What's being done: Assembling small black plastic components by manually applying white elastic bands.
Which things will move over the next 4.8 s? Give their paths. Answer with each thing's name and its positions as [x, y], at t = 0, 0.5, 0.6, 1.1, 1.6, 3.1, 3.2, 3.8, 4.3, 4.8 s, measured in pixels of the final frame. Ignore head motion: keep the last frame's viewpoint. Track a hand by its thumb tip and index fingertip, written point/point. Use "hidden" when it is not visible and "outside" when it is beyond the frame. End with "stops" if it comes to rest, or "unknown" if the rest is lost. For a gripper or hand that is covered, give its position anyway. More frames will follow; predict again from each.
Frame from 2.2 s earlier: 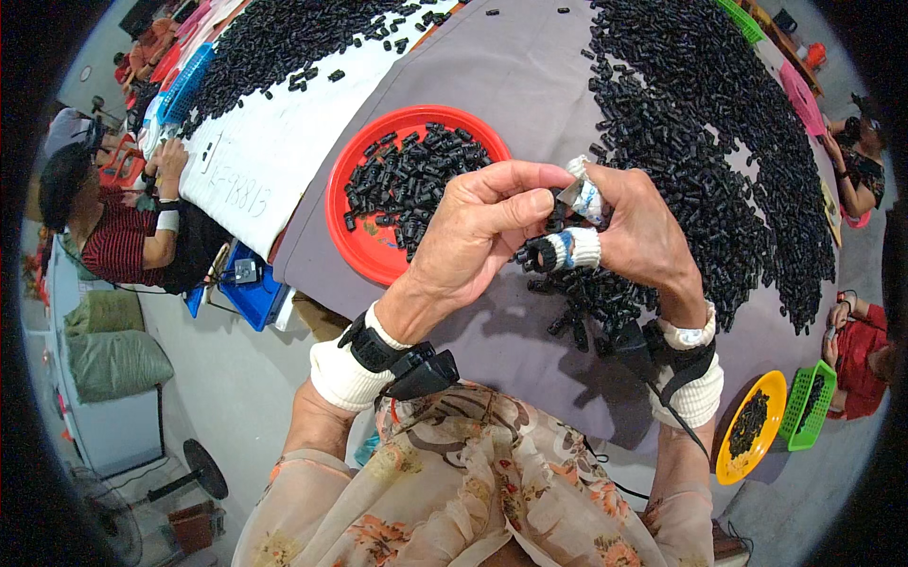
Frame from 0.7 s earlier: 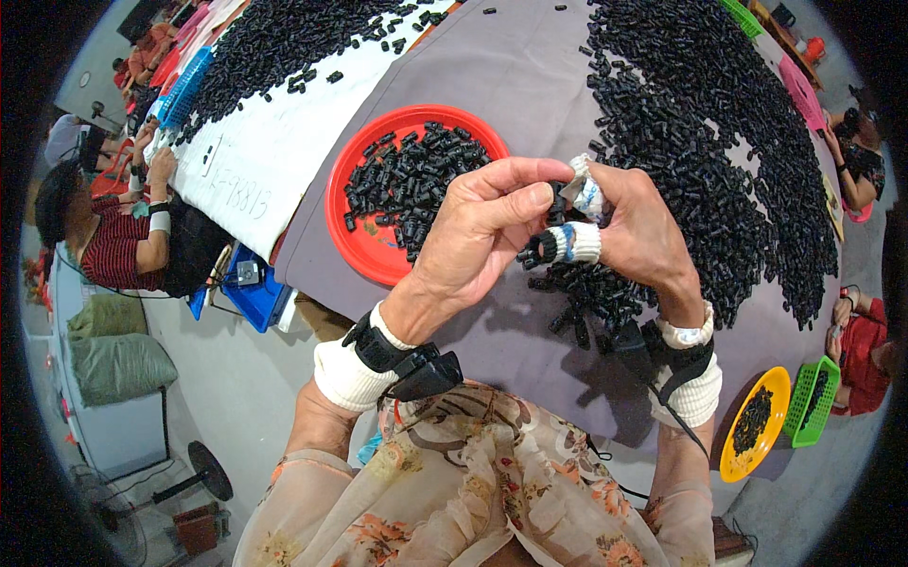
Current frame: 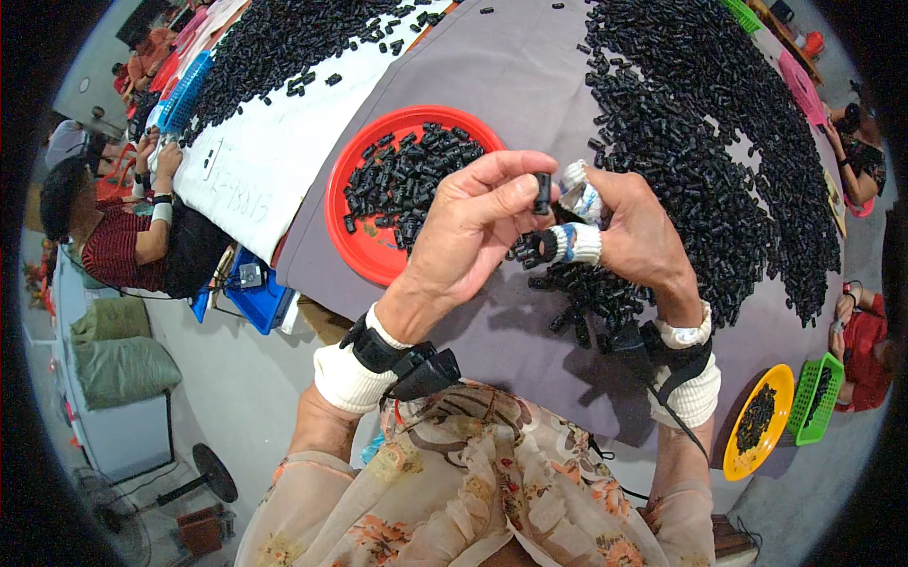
small metal blade with wrapped handle: [577, 196] hidden hidden hidden [614, 216] [576, 168] [576, 169] [609, 163] [596, 171] [598, 173]
small black plastic component: hidden [542, 282] [542, 282] [542, 285] [573, 212] [542, 173] [541, 173] [549, 164] [557, 173] [561, 175]
left hand: [529, 180]/[548, 164] [434, 176]/[437, 158] [467, 196]/[471, 177] [532, 288]/[533, 274] [559, 225]/[562, 205] [531, 155]/[556, 141] [528, 155]/[554, 140] [538, 147]/[556, 126] [547, 160]/[554, 140] [546, 166]/[557, 143]
right hand: [544, 233]/[561, 213] [651, 226]/[660, 224] [668, 230]/[675, 229] [623, 269]/[635, 265] [575, 235]/[579, 210] [543, 217]/[570, 187] [541, 218]/[569, 188] [556, 200]/[571, 133] [550, 202]/[562, 144] [553, 204]/[568, 149]

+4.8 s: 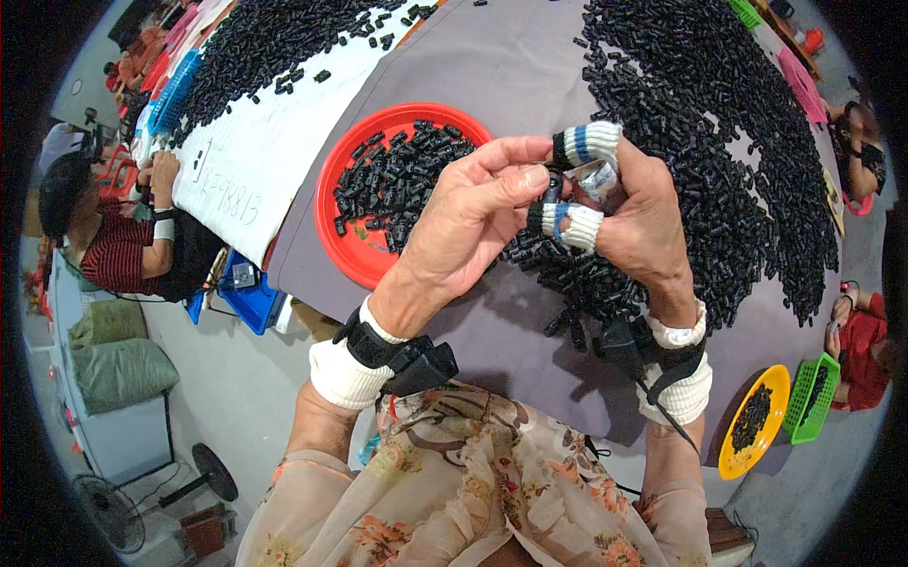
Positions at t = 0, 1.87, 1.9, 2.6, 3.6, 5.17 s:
small metal blade with wrapped handle: [593, 180] [563, 209] [570, 204] [580, 212] [565, 198] [570, 199]
small black plastic component: [553, 186] [545, 205] [549, 203] [551, 208] [542, 215] [547, 215]
left hand: [538, 174]/[550, 147] [532, 191]/[555, 174] [532, 191]/[556, 173] [541, 210]/[546, 184] [526, 199]/[547, 176] [533, 200]/[554, 178]
right hand: [545, 213]/[562, 154] [545, 238]/[569, 216] [545, 240]/[570, 217] [542, 239]/[551, 187] [542, 242]/[568, 211] [542, 245]/[566, 215]

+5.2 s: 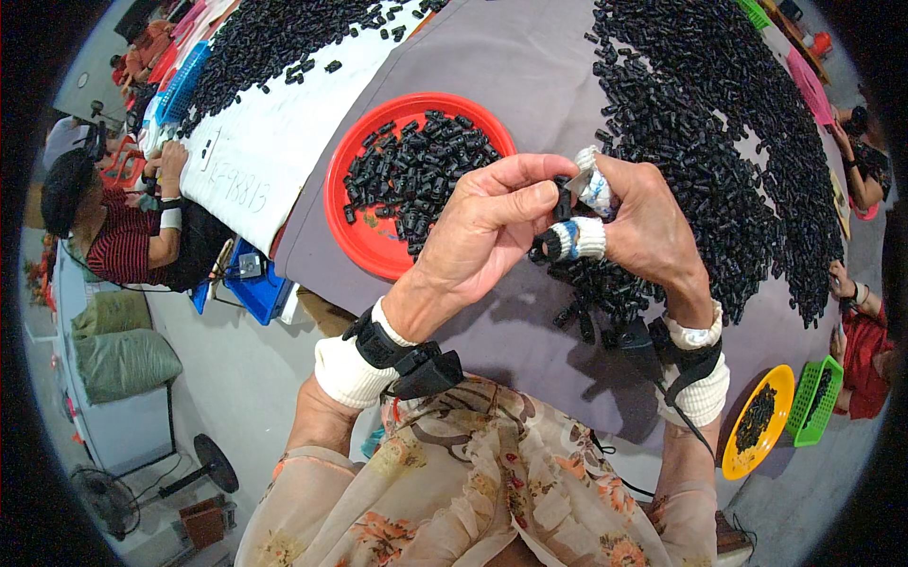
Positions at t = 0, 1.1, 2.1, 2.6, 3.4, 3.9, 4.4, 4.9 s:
small metal blade with wrapped handle: [585, 186] [576, 201] [650, 211] [631, 189] [576, 163] [573, 170] [576, 166] [571, 172]
small black plastic component: [566, 313] [566, 313] [573, 316] [572, 184] [526, 168] [534, 174] [540, 173] [545, 170]
left hand: [549, 184]/[570, 165] [548, 195]/[565, 175] [560, 328]/[556, 312] [541, 172]/[564, 161] [523, 150]/[551, 143] [534, 156]/[558, 150] stops
right hand: [556, 231]/[580, 203] [545, 238]/[570, 210] [652, 239]/[647, 229] [604, 221]/[616, 209] [543, 211]/[573, 185] stops

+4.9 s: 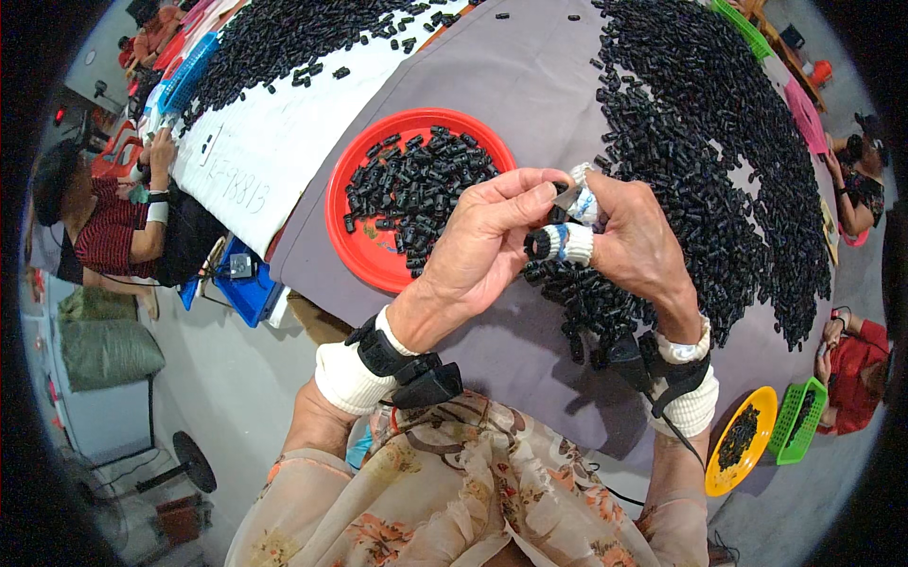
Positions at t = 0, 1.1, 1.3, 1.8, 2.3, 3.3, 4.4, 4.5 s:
small metal blade with wrapped handle: [575, 200] [599, 214] [599, 213] [576, 212] [660, 215] [616, 252] [608, 192] [612, 191]
small black plastic component: hidden hidden hidden hidden hidden [554, 276] [553, 184] [555, 182]
left hand: [545, 183]/[565, 178] [558, 206]/[563, 208] [556, 211]/[559, 214] [542, 218]/[551, 208] [416, 182]/[412, 172] [543, 286]/[543, 272] [535, 176]/[547, 154] [534, 175]/[550, 153]
right hand: [543, 239]/[575, 213] [561, 233]/[579, 192] [563, 229]/[582, 191] [553, 229]/[568, 199] [628, 232]/[636, 210] [594, 275]/[602, 261] [553, 213]/[575, 184] [553, 215]/[578, 190]

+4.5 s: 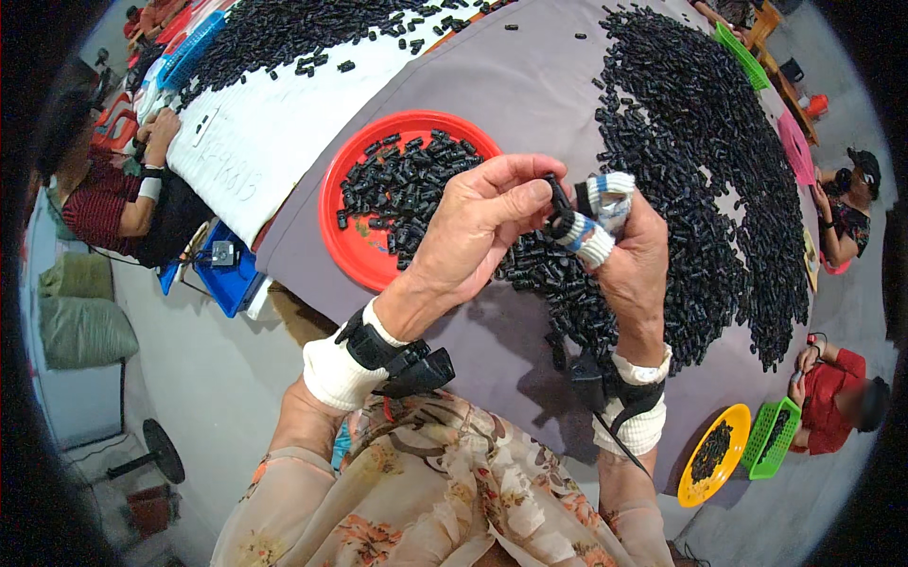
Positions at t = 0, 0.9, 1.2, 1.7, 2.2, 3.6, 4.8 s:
small metal blade with wrapped handle: [611, 210] [608, 219] [605, 219] [625, 222] [624, 228] [578, 236] [560, 218]
small black plastic component: [558, 197] [555, 211] [566, 213] [582, 211] [586, 217] [522, 220] [539, 227]
left hand: [539, 189]/[555, 169] [538, 197]/[557, 176] [546, 195]/[561, 182] [559, 203]/[583, 212] [565, 211]/[586, 217] [512, 225]/[525, 218] [524, 210]/[550, 201]
right hand: [554, 228]/[578, 206] [555, 242]/[578, 191] [556, 241]/[570, 188] [569, 239]/[591, 182] [571, 246]/[591, 191] [536, 255]/[551, 209] [529, 261]/[556, 235]

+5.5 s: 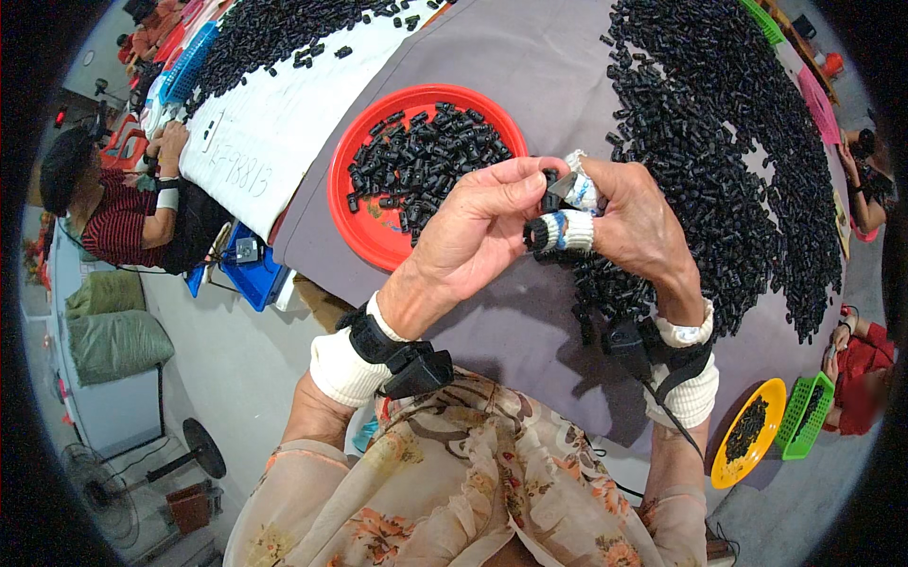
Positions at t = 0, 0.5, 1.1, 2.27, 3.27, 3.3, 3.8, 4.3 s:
small metal blade with wrapped handle: [570, 187] [639, 183] [642, 216] [593, 142] [590, 167] [594, 166] [595, 160] [627, 162]
small black plastic component: [587, 332] [587, 332] [600, 325] [560, 153] [565, 169] [567, 170] [572, 171] [566, 164]
left hand: [537, 172]/[563, 165] [496, 200]/[502, 186] [575, 337]/[579, 330] [537, 126]/[569, 124] [549, 143]/[574, 140] [549, 143]/[574, 139] [551, 144]/[574, 138] [541, 145]/[564, 134]
right hand: [540, 232]/[562, 202] [620, 204]/[635, 205] [631, 239]/[641, 235] [552, 198]/[580, 172] [557, 208]/[589, 185] [557, 211]/[587, 186] [556, 208]/[589, 182] [575, 204]/[595, 141]

